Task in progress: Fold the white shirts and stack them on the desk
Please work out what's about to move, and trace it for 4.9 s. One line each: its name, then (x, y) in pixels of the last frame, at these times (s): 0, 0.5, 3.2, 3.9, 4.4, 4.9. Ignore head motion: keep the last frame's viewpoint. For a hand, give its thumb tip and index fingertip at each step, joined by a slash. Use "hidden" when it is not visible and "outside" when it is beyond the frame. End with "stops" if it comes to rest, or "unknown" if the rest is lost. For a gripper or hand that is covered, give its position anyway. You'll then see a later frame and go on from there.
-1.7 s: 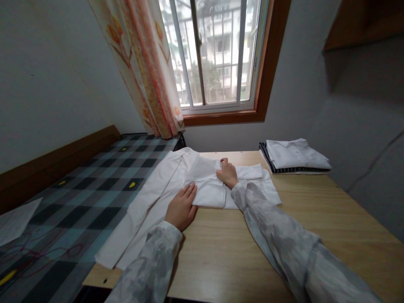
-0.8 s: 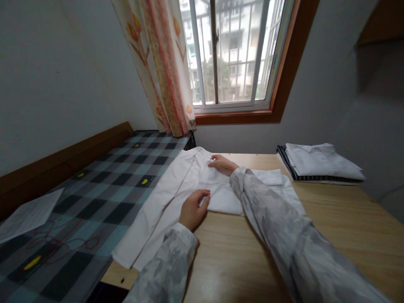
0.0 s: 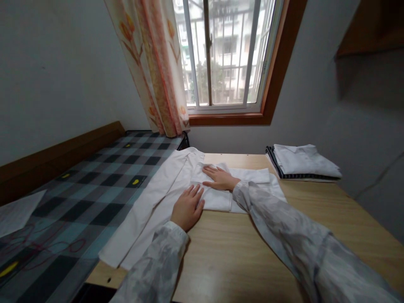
white collared shirt: (227, 192) (223, 191) (262, 190) (252, 189) stops
left hand: (202, 200)/(206, 189) (203, 201)/(206, 190) (279, 178)/(274, 183) (245, 193)/(241, 177) (241, 191)/(235, 177) (240, 187)/(235, 177)
right hand: (203, 183)/(201, 171) (197, 172)/(196, 161) unknown

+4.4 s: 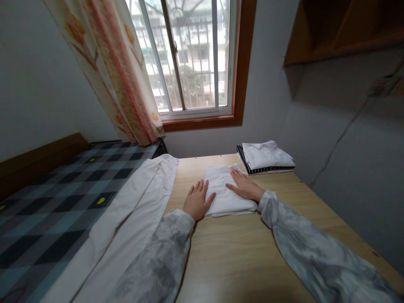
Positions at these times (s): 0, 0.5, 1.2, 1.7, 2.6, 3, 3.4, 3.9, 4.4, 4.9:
white collared shirt: (227, 192) (226, 190) (223, 189) (217, 185) (221, 194) (225, 193) stops
left hand: (214, 194)/(209, 181) (212, 191)/(208, 181) (221, 215)/(223, 197) (213, 207)/(217, 190) (204, 182)/(205, 178) (203, 188)/(199, 181) (202, 182)/(201, 182) (200, 182)/(199, 188) (201, 181)/(196, 194) (196, 179)/(193, 193)
right hand: (226, 185)/(229, 172) (239, 186)/(242, 172) (242, 187)/(238, 188) (237, 199)/(231, 191) (238, 185)/(239, 176) (243, 184)/(245, 175) (240, 181)/(245, 185) (244, 177)/(249, 183) (245, 177)/(252, 185) (244, 184)/(250, 192)

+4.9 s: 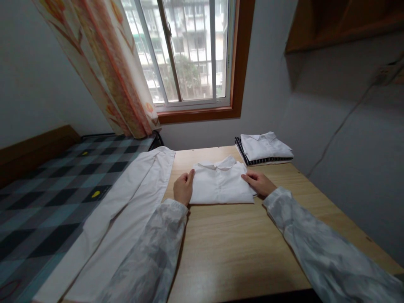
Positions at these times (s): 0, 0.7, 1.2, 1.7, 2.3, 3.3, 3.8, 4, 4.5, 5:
left hand: (193, 170)/(189, 184) (200, 174)/(195, 186) (203, 178)/(200, 185) (198, 175)/(193, 187) (198, 174)/(200, 182) (197, 175)/(194, 183) (197, 174)/(195, 186) (198, 174)/(194, 186) (191, 172)/(186, 186) (190, 172)/(186, 186)
right hand: (241, 175)/(248, 183) (248, 168)/(252, 177) (251, 166)/(252, 175) (247, 174)/(243, 175) (245, 175)/(244, 175) (246, 174)/(244, 177) (243, 179)/(244, 181) (244, 174)/(246, 177) (244, 190)/(241, 185) (245, 180)/(253, 182)

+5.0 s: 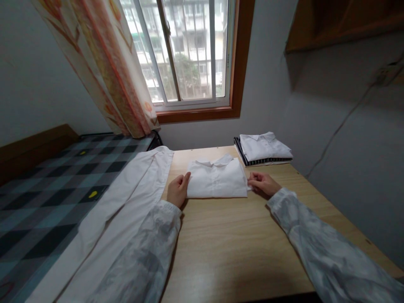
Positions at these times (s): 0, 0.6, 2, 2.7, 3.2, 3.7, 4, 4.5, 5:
left hand: (188, 173)/(184, 187) (192, 165)/(191, 172) (192, 164)/(193, 165) (216, 179)/(213, 164) (206, 181)/(203, 170) (200, 187)/(197, 181) (198, 188)/(194, 186) (197, 186)/(193, 182) (197, 185)/(193, 183)
right hand: (244, 182)/(252, 183) (235, 162)/(240, 171) (239, 163)/(237, 159) (231, 174)/(227, 159) (239, 177)/(237, 167) (250, 183)/(246, 173) (252, 187)/(252, 188) (252, 182)/(254, 187) (250, 187)/(248, 194)

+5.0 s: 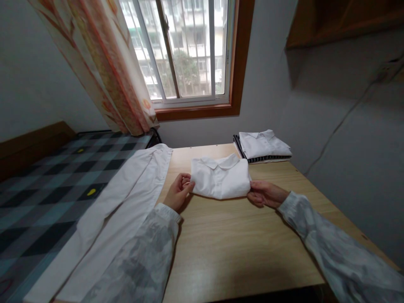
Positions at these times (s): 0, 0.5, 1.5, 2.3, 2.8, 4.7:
left hand: (196, 183)/(191, 180) (194, 181)/(189, 179) (192, 180)/(187, 178) (192, 180)/(187, 178) (191, 180)/(187, 178) (198, 166)/(195, 170)
right hand: (248, 184)/(247, 191) (243, 184)/(245, 186) (244, 193)/(247, 193) (244, 193)/(242, 192) (243, 194)/(244, 192) (233, 162)/(235, 165)

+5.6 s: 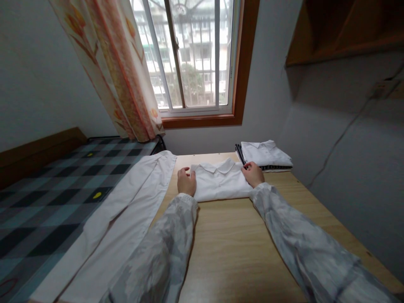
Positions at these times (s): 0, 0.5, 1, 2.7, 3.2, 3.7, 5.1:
left hand: (193, 171)/(190, 168) (212, 184)/(209, 172) (200, 185)/(193, 174) (202, 194)/(202, 189) (201, 188)/(201, 190) (191, 179)/(189, 188) (213, 197)/(212, 181)
right hand: (243, 168)/(244, 167) (229, 183)/(230, 169) (237, 187)/(237, 174) (244, 188)/(250, 185) (245, 190)/(253, 195) (246, 187)/(251, 187) (223, 186)/(222, 170)

